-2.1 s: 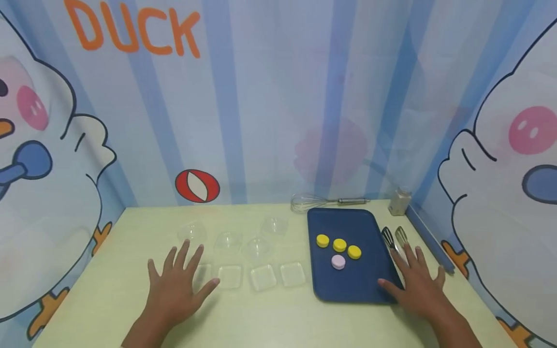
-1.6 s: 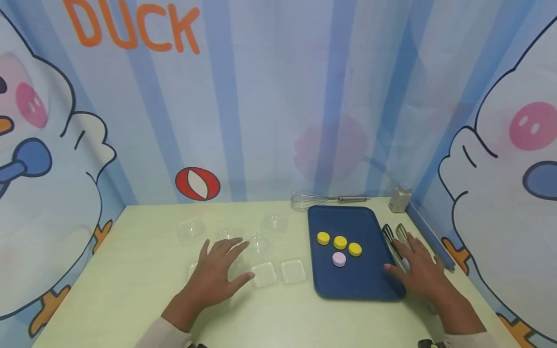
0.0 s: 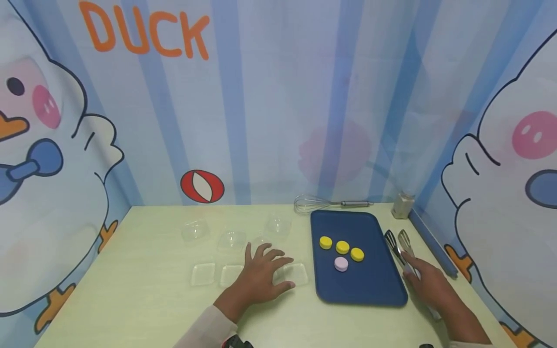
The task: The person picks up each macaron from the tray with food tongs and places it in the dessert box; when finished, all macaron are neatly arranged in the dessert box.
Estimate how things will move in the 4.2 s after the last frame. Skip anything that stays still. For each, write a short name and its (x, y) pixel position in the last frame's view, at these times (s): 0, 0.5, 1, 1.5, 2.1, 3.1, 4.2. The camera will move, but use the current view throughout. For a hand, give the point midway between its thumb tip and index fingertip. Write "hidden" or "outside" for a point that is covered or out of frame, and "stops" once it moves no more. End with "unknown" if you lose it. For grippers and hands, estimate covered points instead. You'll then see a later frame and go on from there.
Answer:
metal food tongs: (412, 267) (411, 267) (413, 264) (418, 258) (410, 257) (392, 263) (389, 266)
right hand: (393, 254) (395, 254) (398, 250) (407, 248) (398, 251) (384, 256) (381, 261)

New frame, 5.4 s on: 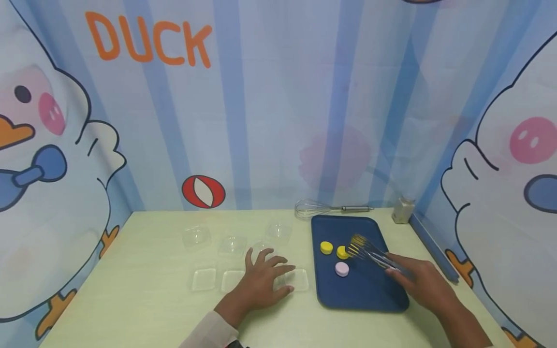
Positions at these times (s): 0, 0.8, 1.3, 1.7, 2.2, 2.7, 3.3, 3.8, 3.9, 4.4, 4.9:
metal food tongs: (386, 262) (354, 265) (338, 270) (329, 272) (325, 274) (324, 275) (325, 272) (337, 272) (341, 270) (350, 268) (363, 265)
yellow macaron: (356, 246) (325, 255) (309, 263) (301, 267) (297, 272) stops
right hand: (377, 256) (351, 259) (336, 264) (329, 267) (324, 268) (323, 270) (326, 268) (335, 265) (338, 264) (345, 262) (357, 259)

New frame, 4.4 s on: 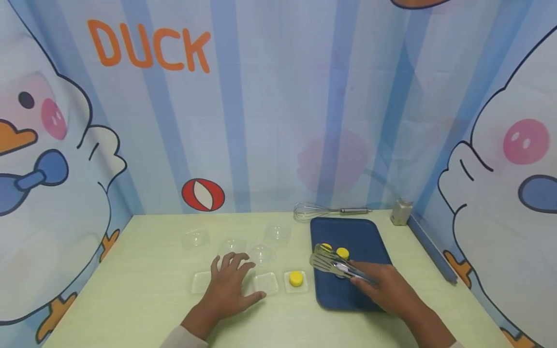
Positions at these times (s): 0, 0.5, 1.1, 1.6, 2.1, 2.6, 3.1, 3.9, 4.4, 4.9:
metal food tongs: (349, 270) (362, 266) (371, 265) (370, 265) (369, 266) (369, 267) (369, 263) (352, 260) (326, 265) (305, 271)
yellow macaron: (343, 253) (343, 253) (343, 253) (343, 253) (344, 254) (344, 253) (343, 249) (325, 245) (299, 253) (278, 262)
right hand: (344, 263) (355, 260) (362, 259) (363, 260) (363, 261) (363, 261) (362, 260) (345, 254) (322, 259) (306, 265)

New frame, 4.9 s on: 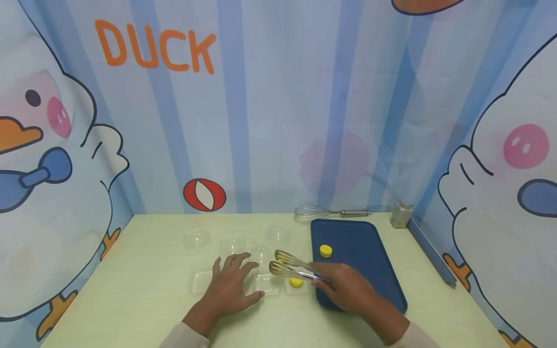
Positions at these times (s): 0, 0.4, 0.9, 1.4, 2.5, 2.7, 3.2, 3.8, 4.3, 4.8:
metal food tongs: (305, 272) (296, 274) (291, 276) (290, 278) (292, 277) (296, 273) (316, 267) (342, 260) (349, 261) (349, 262)
yellow macaron: (278, 263) (270, 270) (266, 274) (265, 278) stops
left hand: (262, 269) (262, 270) (262, 270) (261, 270) (260, 269) (254, 267) (235, 267) (230, 268) stops
right hand: (306, 266) (299, 269) (294, 270) (293, 273) (296, 272) (299, 269) (315, 262) (336, 253) (344, 254) (344, 257)

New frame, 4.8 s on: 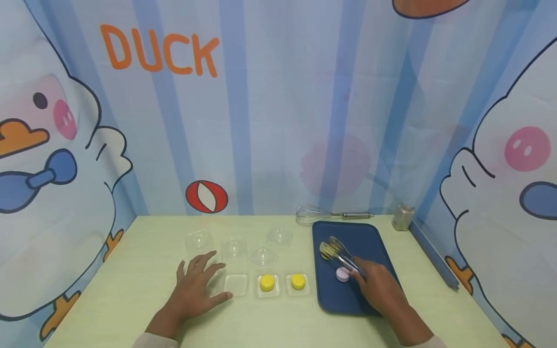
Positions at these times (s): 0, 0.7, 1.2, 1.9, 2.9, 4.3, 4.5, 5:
metal food tongs: (351, 264) (350, 264) (350, 264) (345, 259) (320, 255) (273, 269) (266, 271) (259, 276)
yellow macaron: (327, 252) (328, 252) (328, 250) (324, 244) (298, 240) (249, 260) (243, 263) (237, 272)
right hand: (345, 259) (345, 260) (345, 260) (340, 254) (317, 250) (277, 265) (271, 267) (265, 274)

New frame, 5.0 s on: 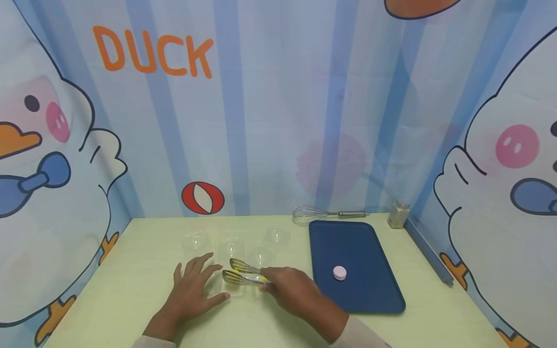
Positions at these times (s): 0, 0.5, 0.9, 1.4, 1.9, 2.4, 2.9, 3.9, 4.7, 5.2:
metal food tongs: (257, 276) (254, 278) (253, 280) (252, 280) (259, 275) (279, 269) (302, 268) (358, 265) (369, 273) (369, 277)
left hand: (230, 272) (231, 271) (230, 271) (231, 271) (225, 270) (213, 270) (210, 270) (207, 270) stops
right hand: (262, 274) (260, 276) (259, 276) (259, 277) (262, 272) (282, 265) (303, 264) (351, 261) (363, 268) (362, 271)

